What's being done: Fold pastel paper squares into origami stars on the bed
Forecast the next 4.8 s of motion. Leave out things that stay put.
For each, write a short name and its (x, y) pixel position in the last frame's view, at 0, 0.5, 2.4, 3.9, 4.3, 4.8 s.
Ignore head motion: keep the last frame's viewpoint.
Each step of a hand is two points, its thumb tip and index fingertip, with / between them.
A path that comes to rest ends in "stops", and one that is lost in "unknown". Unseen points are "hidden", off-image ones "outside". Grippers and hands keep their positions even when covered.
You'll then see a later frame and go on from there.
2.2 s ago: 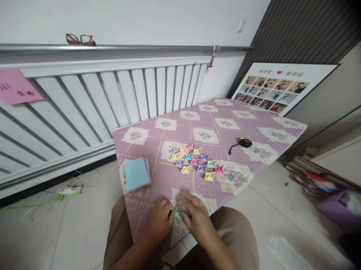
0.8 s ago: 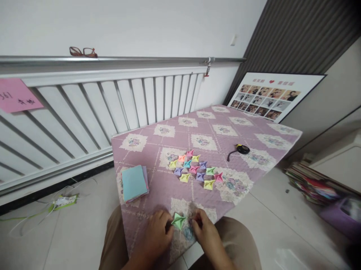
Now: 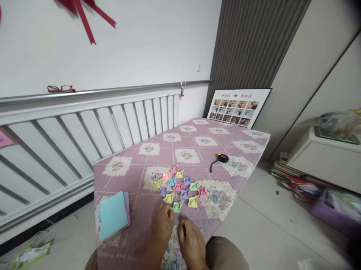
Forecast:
light blue paper square: (113, 214) (113, 214) (117, 213) (151, 251) stops
left hand: (169, 211)/(172, 213) (170, 211)/(173, 213) (108, 232)/(113, 229) (135, 264)/(136, 269) (136, 263)/outside (135, 265)/outside
right hand: (183, 224)/(181, 228) (183, 224)/(181, 228) (179, 221)/(181, 220) (160, 252)/(163, 256) (160, 251)/(166, 261) (160, 251)/(167, 261)

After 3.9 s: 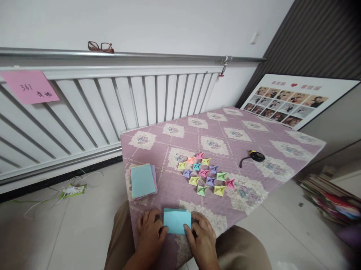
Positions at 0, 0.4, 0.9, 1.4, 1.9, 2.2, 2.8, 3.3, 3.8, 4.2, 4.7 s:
left hand: (163, 226)/(164, 231) (164, 226)/(163, 231) (164, 227)/(163, 232) (163, 226)/(167, 212) (173, 232)/(177, 229) (167, 235)/(174, 231) (157, 234)/(166, 233) (160, 235)/(164, 231) (167, 231)/(167, 233) (163, 228)/(166, 232) (164, 226)/(165, 230)
right hand: (187, 225)/(188, 228) (186, 224)/(190, 232) (185, 224)/(191, 233) (186, 223)/(191, 232) (188, 232)/(185, 221) (179, 248)/(171, 233) (189, 242)/(185, 234) (175, 233)/(172, 230) (176, 234)/(174, 235) (181, 235)/(180, 238) (180, 229)/(181, 234)

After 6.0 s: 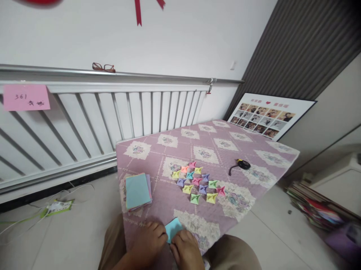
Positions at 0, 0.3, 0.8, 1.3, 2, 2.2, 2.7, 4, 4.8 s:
light blue paper square: (174, 229) (166, 240) (172, 237) (173, 234) (173, 235) (172, 234) (171, 232) (172, 229) (173, 232)
left hand: (166, 242)/(166, 240) (160, 222)/(166, 220) (167, 261)/(172, 244) (170, 259)/(176, 244) (166, 247)/(170, 246) (166, 246)/(170, 246) (162, 242)/(163, 245) (169, 253)/(175, 246) (169, 250)/(171, 247)
right hand: (175, 244)/(173, 245) (173, 236)/(173, 245) (179, 235)/(180, 236) (180, 234)/(180, 236) (183, 245)/(177, 245) (186, 253)/(176, 249) (178, 241)/(178, 246) (179, 238)/(179, 243) (180, 236)/(178, 231)

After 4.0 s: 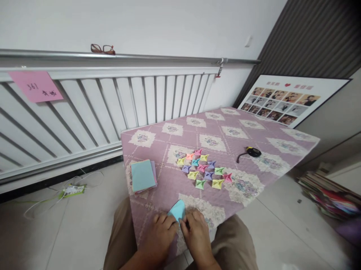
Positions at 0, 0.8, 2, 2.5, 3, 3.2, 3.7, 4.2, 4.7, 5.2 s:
light blue paper square: (177, 211) (178, 214) (174, 224) (174, 226) stops
left hand: (174, 231)/(180, 226) (175, 228)/(177, 226) (171, 236)/(173, 230) (168, 225)/(171, 223) (168, 223)/(167, 214) stops
right hand: (184, 219)/(184, 223) (186, 217)/(183, 212) (183, 219)/(180, 211) (181, 220)/(178, 215) stops

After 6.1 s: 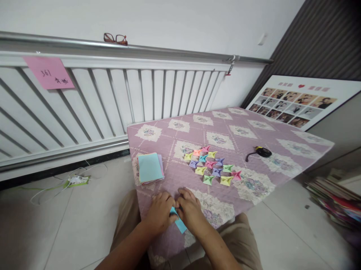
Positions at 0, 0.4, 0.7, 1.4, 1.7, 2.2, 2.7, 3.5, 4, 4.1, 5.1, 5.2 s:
left hand: (176, 216)/(174, 207) (176, 214)/(174, 208) (175, 214)/(174, 204) (175, 213)/(173, 205) (175, 213)/(173, 206) (176, 214)/(173, 209) (176, 216)/(173, 210) (176, 214)/(175, 213) (172, 216)/(171, 218) (172, 217)/(173, 217) (170, 224)/(172, 214) (172, 223)/(171, 217)
right hand: (179, 208)/(176, 207) (178, 207)/(176, 208) (180, 209)/(175, 205) (180, 207)/(176, 207) (178, 207)/(177, 209) (183, 211)/(181, 210) (187, 216)/(186, 214) (191, 215)/(191, 216) (193, 221)/(189, 218) (194, 222)/(189, 218) (190, 235)/(188, 216) (189, 233)/(187, 215)

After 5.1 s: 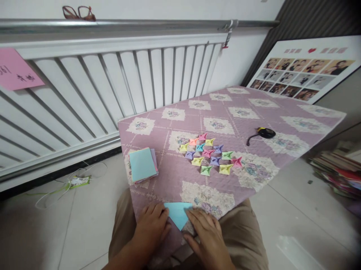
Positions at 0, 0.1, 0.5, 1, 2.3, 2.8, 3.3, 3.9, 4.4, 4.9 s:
left hand: (166, 221)/(168, 211) (169, 220)/(167, 214) (170, 215)/(165, 213) (164, 213)/(163, 219) (168, 217)/(169, 218) (164, 210)/(163, 214) (164, 209)/(162, 213) (173, 215)/(178, 211) (167, 220)/(171, 213) (164, 216)/(164, 214)
right hand: (188, 230)/(184, 212) (187, 229)/(183, 211) (190, 220)/(184, 210) (189, 215)/(186, 220) (184, 221)/(180, 215) (185, 210)/(188, 214) (185, 208)/(189, 214) (193, 208)/(188, 207) (190, 227)/(179, 219) (186, 217)/(182, 212)

